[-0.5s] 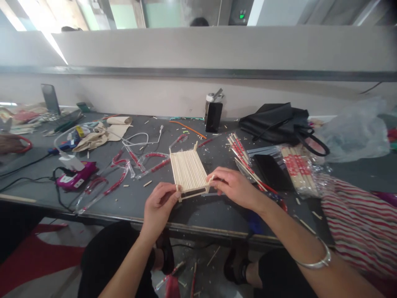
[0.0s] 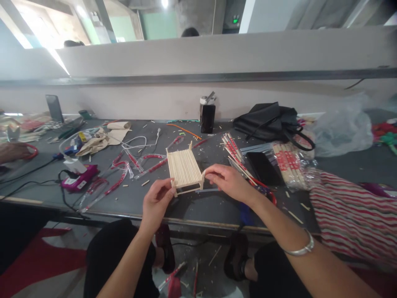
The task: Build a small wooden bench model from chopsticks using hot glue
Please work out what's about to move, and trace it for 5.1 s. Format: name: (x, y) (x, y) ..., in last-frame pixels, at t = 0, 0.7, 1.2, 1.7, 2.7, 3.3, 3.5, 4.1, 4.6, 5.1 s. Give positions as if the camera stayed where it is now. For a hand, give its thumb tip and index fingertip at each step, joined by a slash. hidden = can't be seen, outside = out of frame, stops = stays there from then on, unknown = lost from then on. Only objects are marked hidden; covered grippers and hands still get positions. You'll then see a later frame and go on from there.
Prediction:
short chopstick piece: (203, 176) (202, 176) (201, 175) (200, 174) (201, 177) (201, 176) (200, 177) (203, 180) (204, 181) (205, 186)
left hand: (174, 189)/(174, 181) (175, 188)/(176, 186) (175, 188)/(175, 186) (174, 184)/(173, 179) (174, 179)/(174, 175) (174, 179)/(174, 175) (174, 179)/(174, 175) (173, 185)/(174, 180) (171, 155)/(168, 150) (179, 151)/(178, 150)
right hand: (207, 176)/(204, 178) (203, 176)/(200, 180) (202, 175)/(201, 180) (207, 179)/(196, 173) (202, 179)/(201, 178) (201, 177)/(201, 181) (201, 177)/(201, 181) (207, 181)/(199, 175) (204, 148)/(201, 145) (197, 146)/(195, 148)

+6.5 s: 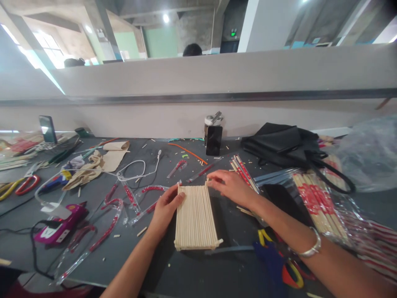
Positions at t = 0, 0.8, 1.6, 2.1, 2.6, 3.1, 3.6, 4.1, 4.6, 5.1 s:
wooden chopstick bench model: (195, 216) (195, 228) (211, 245) (212, 243) (212, 240) (211, 240) (212, 242) (211, 243) (202, 245) (201, 243)
blue hot glue gun: (270, 259) (270, 259) (270, 259) (270, 259) (270, 259) (270, 259) (270, 259) (270, 262) (283, 266) (346, 292)
short chopstick piece: (220, 242) (225, 222) (234, 210) (236, 211) (237, 211) (235, 210) (235, 208) (235, 209) (232, 216) (231, 215)
left hand: (186, 194)/(184, 186) (172, 208)/(169, 201) (170, 271)/(171, 242) (183, 220)/(187, 214) (185, 218)/(187, 215) (184, 219)/(187, 214) (182, 221)/(185, 213) (178, 233)/(179, 222) (178, 235)/(177, 221) (177, 232)/(176, 221)
right hand: (209, 182)/(207, 183) outside outside/(289, 279) (274, 251)/(268, 237) (236, 216)/(233, 208) (234, 214)/(231, 211) (278, 244)/(272, 235) (265, 276)/(282, 253) outside/(292, 263) outside

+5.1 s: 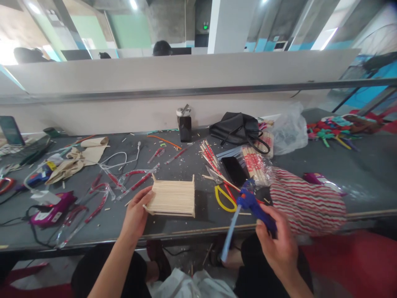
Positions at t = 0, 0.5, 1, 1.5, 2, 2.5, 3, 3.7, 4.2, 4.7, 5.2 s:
wooden chopstick bench model: (172, 198) (173, 198) (173, 198) (172, 198) (167, 198) (165, 199) (165, 199) (160, 199) (154, 199) (150, 200) (149, 199)
blue hot glue gun: (249, 202) (226, 210) (210, 197) (207, 199) stops
long wooden chopstick: (225, 180) (225, 180) (225, 180) (232, 180) (238, 182) (199, 206) (207, 218) (211, 204) (179, 211) (172, 212) (175, 211)
short chopstick piece: (193, 178) (193, 178) (194, 178) (194, 178) (191, 182) (188, 185) (188, 185) (183, 192) (174, 201) stops
left hand: (153, 192)/(154, 188) (148, 200)/(150, 195) (147, 201)/(150, 197) (151, 217)/(146, 197) (149, 206)/(146, 196) (159, 238)/(160, 226) (185, 247)/(186, 246) (170, 226)/(170, 235) (153, 229)/(152, 228) (149, 227)/(152, 223) (150, 227)/(152, 224)
right hand: (260, 220)/(262, 207) (246, 224)/(236, 212) (224, 205)/(215, 195) (248, 195)/(246, 196) (237, 204)/(237, 207) (196, 221)/(198, 227) (217, 215)/(218, 217) (221, 198)/(220, 200) (192, 205)/(194, 208) (186, 206)/(188, 209) (186, 205)/(188, 209)

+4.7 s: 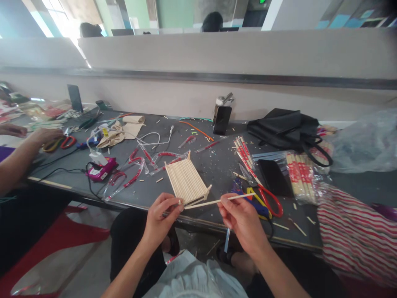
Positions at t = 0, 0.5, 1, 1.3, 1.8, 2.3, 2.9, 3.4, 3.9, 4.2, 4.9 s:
wooden chopstick bench model: (186, 181) (185, 181) (186, 181) (186, 181) (186, 181) (186, 181) (188, 179) (197, 172) stops
long wooden chopstick: (219, 200) (218, 200) (216, 196) (214, 195) (213, 194) (217, 193) (234, 197) (229, 196) (217, 198) (218, 185) (218, 185)
short chopstick piece: (209, 189) (209, 188) (209, 188) (209, 188) (209, 188) (209, 188) (211, 185) (215, 181) (214, 182) (214, 184) (213, 188)
left hand: (181, 206)/(184, 203) (181, 206)/(183, 205) (181, 208)/(183, 204) (181, 209)/(182, 203) (180, 208)/(183, 204) (180, 207)/(182, 203) (183, 203)/(184, 199) (188, 189)/(188, 180) (207, 210)/(206, 199) (214, 211)/(219, 209) (210, 202)/(210, 196)
right hand: (223, 198)/(222, 201) (222, 197)/(222, 200) (219, 193)/(219, 197) (216, 192)/(216, 195) (216, 190)/(215, 194) (222, 187)/(223, 191) (235, 193)/(235, 196) (225, 188)/(231, 196) (224, 183)/(221, 175) (214, 187)/(210, 181) (213, 188)/(209, 190)

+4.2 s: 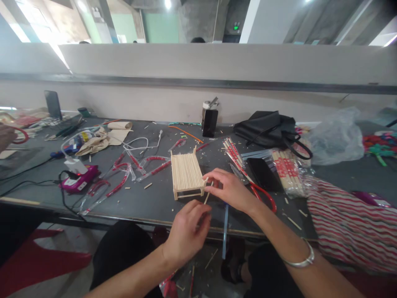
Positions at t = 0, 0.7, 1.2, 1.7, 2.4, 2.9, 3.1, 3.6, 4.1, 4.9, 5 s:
blue hot glue gun: (253, 206) (253, 206) (253, 206) (253, 206) (253, 206) (253, 206) (253, 206) (253, 206) (231, 192) (262, 186) (252, 191)
short chopstick piece: (205, 183) (205, 187) (204, 193) (204, 192) (205, 191) (206, 204) (206, 207) (227, 193) (217, 195) stops
left hand: (208, 212)/(213, 210) (203, 203)/(203, 197) (205, 202)/(207, 201) (193, 205)/(202, 195) (200, 192)/(205, 204) (201, 191)/(205, 205) (200, 192)/(204, 205) (200, 191)/(207, 204) (202, 196)/(205, 204) stops
right hand: (206, 186)/(202, 181) (205, 188)/(201, 190) (206, 195)/(202, 193) (202, 194)/(202, 193) (204, 193)/(202, 194) (206, 200)/(203, 202) (209, 205)/(202, 202) (221, 195)/(221, 198) (232, 194)/(234, 195) (262, 185)/(253, 194) (251, 193)/(247, 206)

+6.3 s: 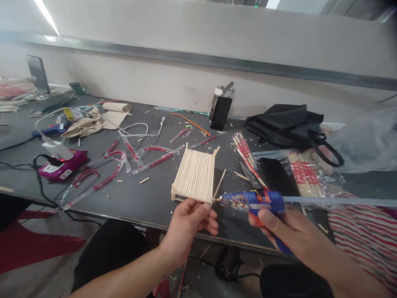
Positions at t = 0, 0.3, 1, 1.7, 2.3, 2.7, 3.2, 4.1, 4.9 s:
right hand: (254, 210)/(250, 222) (255, 209)/(251, 223) (254, 200)/(252, 219) (253, 198)/(253, 220) (252, 203)/(253, 223) (252, 200)/(252, 221) (252, 202)/(251, 223) (251, 200)/(250, 221) (254, 202)/(253, 220)

